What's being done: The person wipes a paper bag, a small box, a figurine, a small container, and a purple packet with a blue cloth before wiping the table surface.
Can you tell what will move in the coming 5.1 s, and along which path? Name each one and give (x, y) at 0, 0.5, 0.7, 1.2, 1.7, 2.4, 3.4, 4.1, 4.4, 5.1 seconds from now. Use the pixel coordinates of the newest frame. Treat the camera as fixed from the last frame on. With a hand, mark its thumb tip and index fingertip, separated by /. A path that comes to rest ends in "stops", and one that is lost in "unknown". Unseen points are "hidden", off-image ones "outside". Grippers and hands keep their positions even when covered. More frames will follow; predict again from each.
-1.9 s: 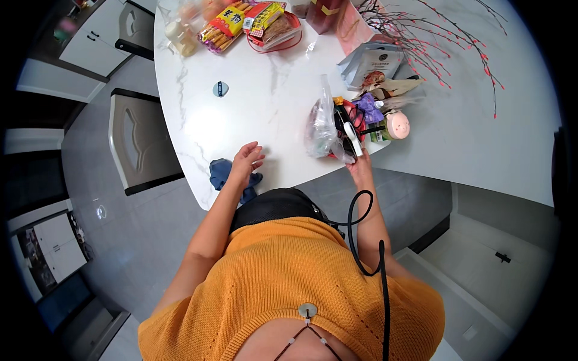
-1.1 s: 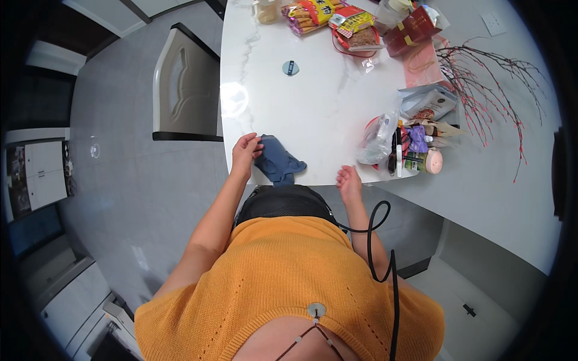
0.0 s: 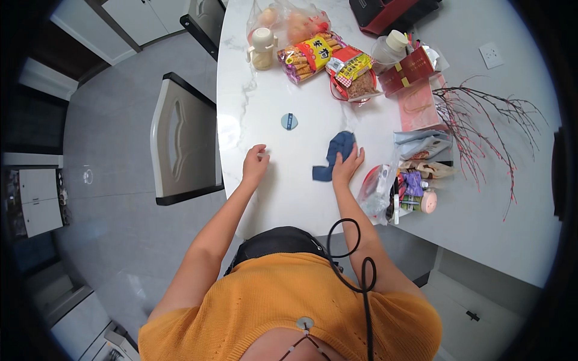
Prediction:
blue cloth: (338, 153) (341, 135) (340, 131) (264, 125) (256, 104) (228, 162) (339, 131) (267, 181) (354, 150) (246, 224)
small light blue packet with dark stripe: (289, 121) (290, 120) (292, 123) (222, 135) (215, 146) (203, 170) (205, 193) (204, 192) (211, 191) (216, 193)
left hand: (267, 157)/(264, 147) (289, 131)/(283, 117) (289, 132)/(285, 120) (223, 141)/(219, 140) (216, 152)/(213, 152) (204, 174)/(202, 174) (205, 195)/(203, 194) (203, 195)/(202, 194) (210, 193)/(208, 192) (215, 194)/(213, 193)
right hand: (337, 155)/(351, 143) (335, 142)/(344, 126) (334, 140)/(341, 123) (266, 140)/(263, 122) (264, 113)/(255, 98) (238, 168)/(224, 162) (336, 139)/(336, 124) (283, 183)/(276, 168) (343, 157)/(351, 145) (264, 237)/(250, 237)

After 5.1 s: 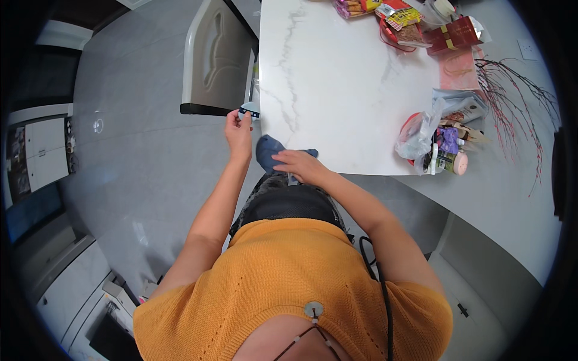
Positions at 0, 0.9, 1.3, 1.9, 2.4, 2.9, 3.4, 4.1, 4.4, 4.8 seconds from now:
blue cloth: (275, 154) (332, 111) (327, 121) stops
small light blue packet with dark stripe: (249, 111) (259, 115) (362, 110) (432, 143) stops
round red plastic basket with handles: (400, 29) (400, 29) (400, 29) (400, 29) (400, 29) (400, 29) (399, 31) (385, 47) (359, 64) (334, 77)
red and yellow snack packet: (398, 14) (398, 14) (398, 14) (398, 14) (398, 14) (398, 14) (398, 15) (386, 28) (354, 44) (320, 58)
clear bag of brown dried food: (409, 34) (409, 34) (409, 34) (409, 34) (409, 34) (409, 34) (407, 37) (395, 54) (373, 71) (350, 83)
left hand: (248, 112)/(245, 112) (259, 115)/(257, 116) (353, 109)/(354, 105) (371, 114)/(370, 111) (354, 96)/(354, 95) (350, 54)/(349, 54) (373, 25)/(371, 27) (361, 53)/(356, 47) (334, 78)/(331, 71) (303, 94)/(301, 91)
right hand: (294, 169)/(279, 167) (346, 117)/(343, 101) (371, 113)/(370, 106) (437, 148)/(438, 146) (445, 113)/(443, 112) (408, 56)/(405, 61) (415, 44)/(412, 47) (400, 59)/(403, 59) (378, 75)/(380, 68) (362, 82)/(358, 77)

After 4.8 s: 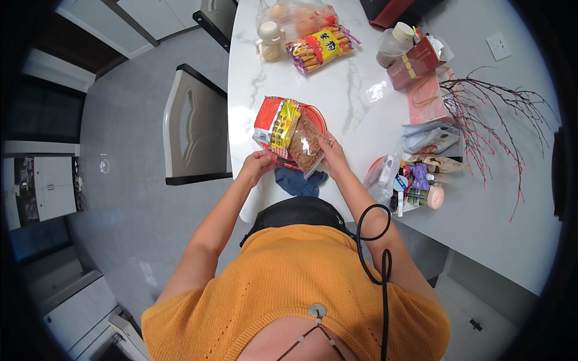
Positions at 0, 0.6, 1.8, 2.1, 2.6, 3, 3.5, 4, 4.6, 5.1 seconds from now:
red and yellow snack packet: (276, 125) (277, 121) (286, 123) (288, 123) (292, 123) (292, 124) (286, 128) (283, 124) (320, 118) (340, 118)
clear bag of brown dried food: (306, 144) (319, 142) (411, 129) (410, 131) (414, 139) (411, 138) (403, 123) (401, 107) (409, 104) (412, 105)
left hand: (270, 156)/(270, 153) (256, 126)/(260, 125) unknown
right hand: (321, 138)/(321, 132) (351, 139)/(342, 135) (432, 149)/(431, 141) (426, 149)/(424, 144) (428, 148)/(424, 147) (420, 142)/(424, 140) (421, 126)/(416, 123) (412, 106)/(411, 103) (423, 103)/(421, 98) (396, 120)/(395, 114)

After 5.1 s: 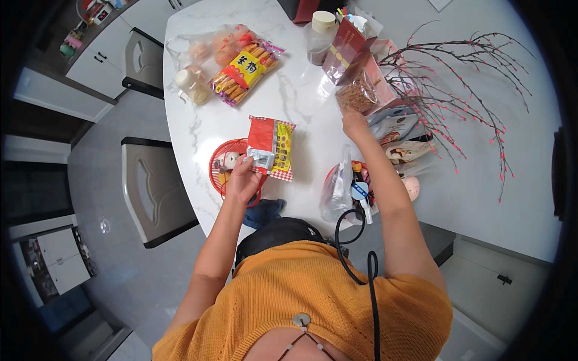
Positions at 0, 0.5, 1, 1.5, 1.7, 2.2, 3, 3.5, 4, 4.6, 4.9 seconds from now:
blue cloth: (264, 212) (264, 212) (264, 212) (264, 212) (264, 212) (264, 212) (264, 212) (259, 213) (315, 172) (314, 113) (307, 85)
round red plastic basket with handles: (237, 169) (237, 169) (237, 169) (237, 169) (237, 169) (237, 169) (237, 169) (237, 174) (203, 178) (213, 148) (216, 136)
red and yellow snack packet: (270, 147) (287, 147) (281, 149) (260, 156) (254, 160) (228, 153) (243, 161) (242, 165) (206, 175) (220, 155) (221, 146)
left hand: (250, 158)/(252, 151) (260, 158)/(262, 150) (263, 165)/(265, 158) (234, 162)/(235, 154) (228, 168)/(227, 163) (208, 169)/(201, 158) (224, 176)/(219, 174) (225, 181)/(221, 179) (198, 195)/(197, 193) (207, 173)/(206, 173) (209, 165)/(208, 164)
right hand: (345, 118)/(342, 112) (314, 121)/(309, 121) (310, 132)/(305, 129) (297, 145)/(293, 136) (288, 155)/(285, 144) (260, 156)/(256, 140) (284, 184)/(282, 178) (266, 226)/(250, 217) (303, 187)/(312, 172) (306, 119)/(312, 106) (301, 92)/(303, 80)

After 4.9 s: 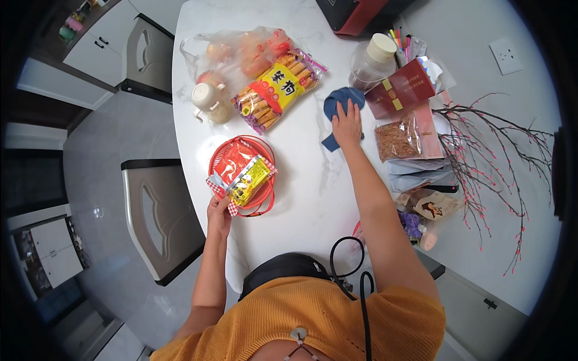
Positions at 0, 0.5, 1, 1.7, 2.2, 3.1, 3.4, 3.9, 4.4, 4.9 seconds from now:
blue cloth: (341, 109) (303, 127) (261, 231) (218, 195) (284, 259) (367, 232) (398, 220) (403, 219) (398, 216) (299, 244)
round red plastic basket with handles: (242, 172) (211, 201) (198, 238) (201, 279) (200, 268) (313, 202) (334, 190) (372, 180) stops
red and yellow snack packet: (241, 174) (210, 203) (196, 241) (200, 283) (198, 274) (316, 204) (338, 192) (376, 179) stops
left hand: (227, 195)/(226, 194) (206, 220)/(205, 217) (196, 247)/(195, 244) (204, 286)/(202, 280) (200, 266)/(199, 262) (282, 203)/(279, 205) (302, 193)/(299, 196) (339, 175)/(335, 177) (308, 199)/(307, 197) (220, 259)/(223, 255)
right hand: (335, 118)/(339, 104) (296, 143)/(297, 127) (273, 239)/(260, 240) (231, 208)/(216, 205) (299, 269)/(288, 269) (383, 244)/(380, 235) (410, 234)/(409, 224) (415, 231)/(415, 220) (412, 230)/(411, 219) (310, 262)/(303, 252)

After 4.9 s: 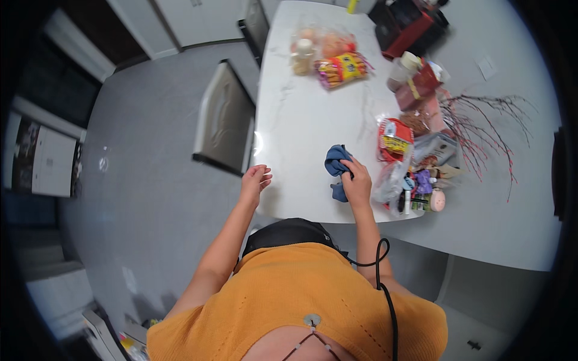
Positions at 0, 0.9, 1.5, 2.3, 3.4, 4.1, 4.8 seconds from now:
blue cloth: (339, 165) (281, 177) (273, 131) (287, 138) (279, 80) stops
left hand: (261, 167)/(264, 167) (161, 185)/(165, 184) (161, 121)/(165, 122) (184, 56)/(187, 57) (284, 34)/(285, 38) (286, 48)/(287, 51) (299, 48)/(300, 51)
right hand: (348, 173)/(344, 162) (276, 188)/(282, 176) (269, 145)/(274, 135) (281, 152)/(290, 143) (280, 96)/(286, 96) (334, 97)/(328, 105) (327, 109)/(330, 117)

